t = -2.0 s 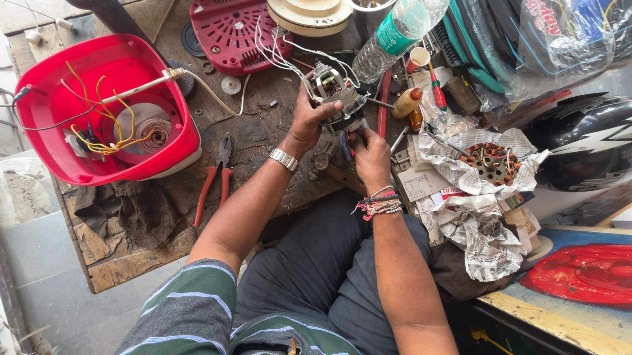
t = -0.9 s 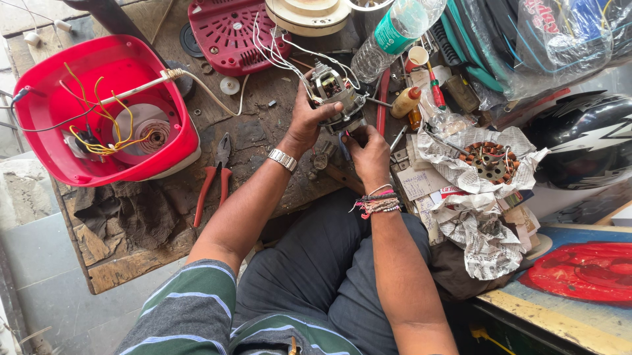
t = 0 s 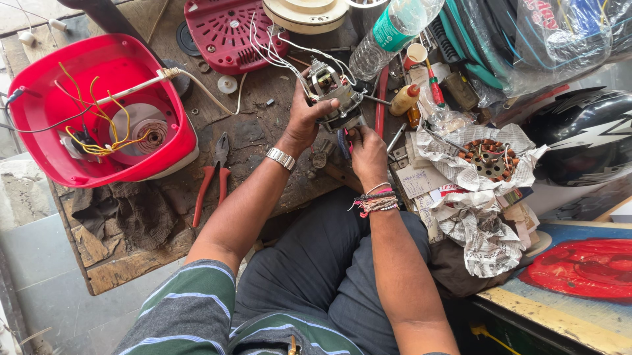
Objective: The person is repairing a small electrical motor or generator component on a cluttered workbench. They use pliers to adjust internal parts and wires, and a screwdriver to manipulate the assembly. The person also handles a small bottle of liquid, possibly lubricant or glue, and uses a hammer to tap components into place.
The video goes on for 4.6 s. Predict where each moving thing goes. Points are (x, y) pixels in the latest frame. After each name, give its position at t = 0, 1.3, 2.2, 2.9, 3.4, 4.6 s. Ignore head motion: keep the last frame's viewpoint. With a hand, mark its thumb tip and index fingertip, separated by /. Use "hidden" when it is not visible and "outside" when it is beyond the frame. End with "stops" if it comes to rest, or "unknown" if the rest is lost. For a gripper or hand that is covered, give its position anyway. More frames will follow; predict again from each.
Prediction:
small electric motor with white wires: (331, 91) (330, 91) (329, 93) (325, 88) (318, 87) (327, 92)
wooden-handled hammer: (336, 171) (336, 171) (327, 164) (409, 153) (429, 174) (429, 174)
left hand: (334, 105)/(317, 68) (333, 104)/(317, 68) (330, 100)/(316, 66) (322, 95)/(311, 64) (314, 91)/(308, 66) (333, 100)/(307, 65)
right hand: (353, 129)/(353, 130) (334, 144)/(358, 133) (333, 177)/(339, 159) (403, 154)/(412, 142) (311, 164)/(322, 160) (376, 131)/(384, 125)

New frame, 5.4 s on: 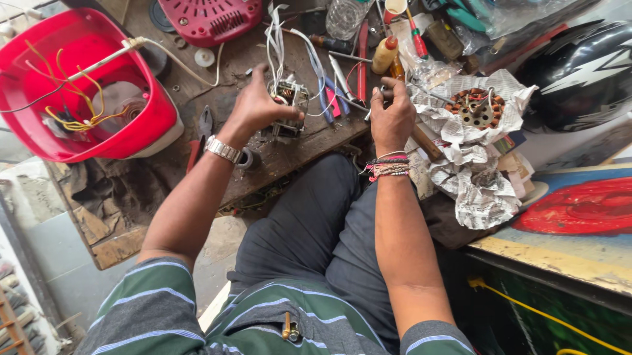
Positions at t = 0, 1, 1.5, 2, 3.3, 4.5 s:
small electric motor with white wires: (288, 106) (285, 96) (282, 94) (289, 90) (272, 96) (272, 96)
red-handled pliers: (201, 138) (201, 138) (201, 138) (201, 138) (196, 149) (343, 93)
left hand: (302, 118)/(262, 60) (297, 124)/(267, 69) (295, 113)/(255, 68) (304, 94)/(260, 56) (212, 173)/(184, 158) (294, 110)/(292, 94)
right hand: (376, 89)/(385, 81) (363, 93)/(368, 88) (365, 102)/(373, 96) (365, 92)/(369, 93) (343, 85)/(350, 64) (335, 117)/(344, 93)

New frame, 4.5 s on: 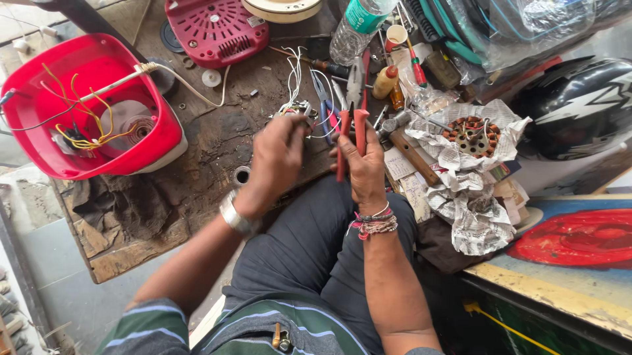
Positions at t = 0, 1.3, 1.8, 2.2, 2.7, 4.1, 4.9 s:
red-handled pliers: (353, 116) (346, 116) (324, 125) (324, 124) (330, 127) (327, 131) (322, 138)
short thin reddish wire: hidden hidden hidden hidden (311, 95) (309, 96) (310, 109)
left hand: (304, 129)/(304, 114) (301, 87)/(303, 76) (304, 81)/(282, 38) (306, 85)/(288, 39) (311, 97)/(312, 94) (307, 103)/(304, 96) (306, 109)/(305, 115)
right hand: (343, 138)/(352, 115) (339, 131)/(332, 127) (322, 149)/(317, 141) (319, 150)/(311, 139) (318, 148)/(327, 141) (315, 144)/(325, 140) (326, 157)/(314, 157)

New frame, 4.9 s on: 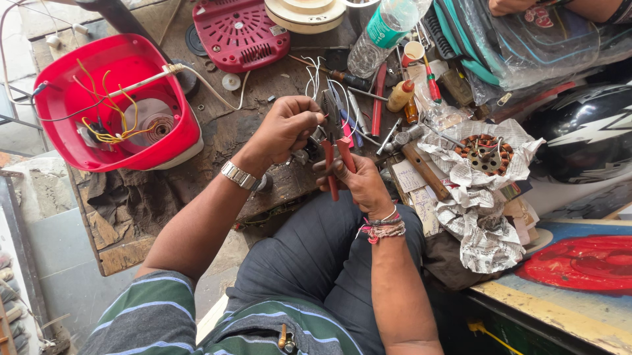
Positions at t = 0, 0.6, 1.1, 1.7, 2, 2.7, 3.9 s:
red-handled pliers: (336, 146) (380, 132) (433, 150) stops
short thin reddish wire: (325, 116) (324, 117) (314, 118) (333, 138) (339, 143) (371, 135) (425, 123)
thin steel rod: (367, 95) (367, 95) (367, 95) (367, 95) (367, 95) (367, 95) (383, 93)
left hand: (321, 116)/(319, 122) (315, 117)/(320, 119) (308, 126)/(312, 119) (325, 151)/(332, 148) (325, 149)/(329, 147) (309, 125)/(311, 119) (366, 95)/(368, 95)
right hand: (338, 165)/(326, 164) (366, 153)/(370, 148) (420, 176)/(438, 158) (342, 150)/(336, 134) (348, 145)/(353, 141) (380, 141)/(384, 141) (426, 126)/(425, 127)

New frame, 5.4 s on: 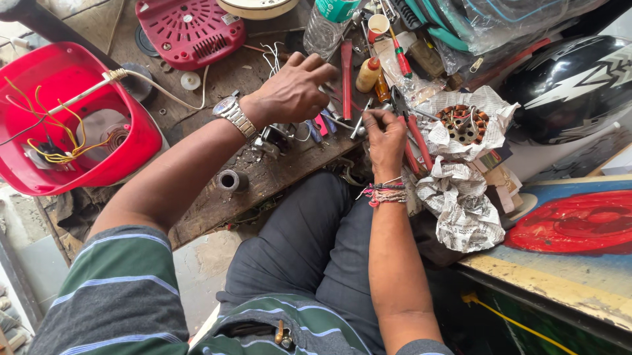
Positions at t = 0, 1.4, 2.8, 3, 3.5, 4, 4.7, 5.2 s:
thin steel rod: (331, 94) hidden (306, 85) stops
left hand: (321, 108)/(316, 106) (346, 88)/(339, 87) (239, 183)/(240, 182) (242, 186)/(237, 181) (241, 184)/(238, 178) (239, 184)/(241, 178) (245, 193)/(242, 188) (240, 170)/(232, 161)
right hand: (364, 114)/(363, 114) (374, 121)/(373, 114) (560, 286)/(573, 287) (550, 310)/(563, 311) (538, 309)/(553, 309) (441, 240)/(450, 234) (416, 225)/(422, 217) (335, 248)/(333, 241)

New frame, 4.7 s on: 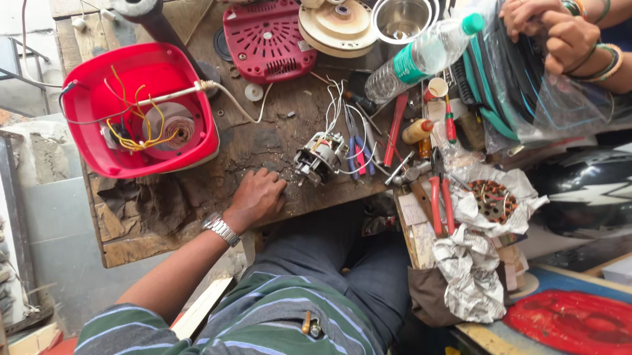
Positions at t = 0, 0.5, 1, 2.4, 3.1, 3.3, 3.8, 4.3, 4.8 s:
small electric motor with white wires: (320, 157) (320, 157) (317, 150) (328, 87) (323, 109) (326, 131) (324, 146) (325, 152) (325, 152)
short hollow metal cylinder: hidden hidden hidden (254, 193) (323, 145) (331, 159) hidden hidden hidden
left hand: (282, 198)/(279, 191) (285, 175)/(280, 164) (322, 160)/(293, 113) (347, 105)/(313, 40) (339, 141)/(283, 55) (338, 162)/(300, 83) (328, 181)/(305, 103) (301, 148)/(286, 111) (274, 133)/(272, 128)
right hand: (457, 275)/(465, 270) (378, 281)/(380, 275) (371, 238)/(373, 231) (255, 226)/(253, 187) (309, 165)/(337, 140) (315, 168)/(340, 149) (319, 174)/(345, 146) (341, 206)/(366, 177) (397, 159)/(397, 153)

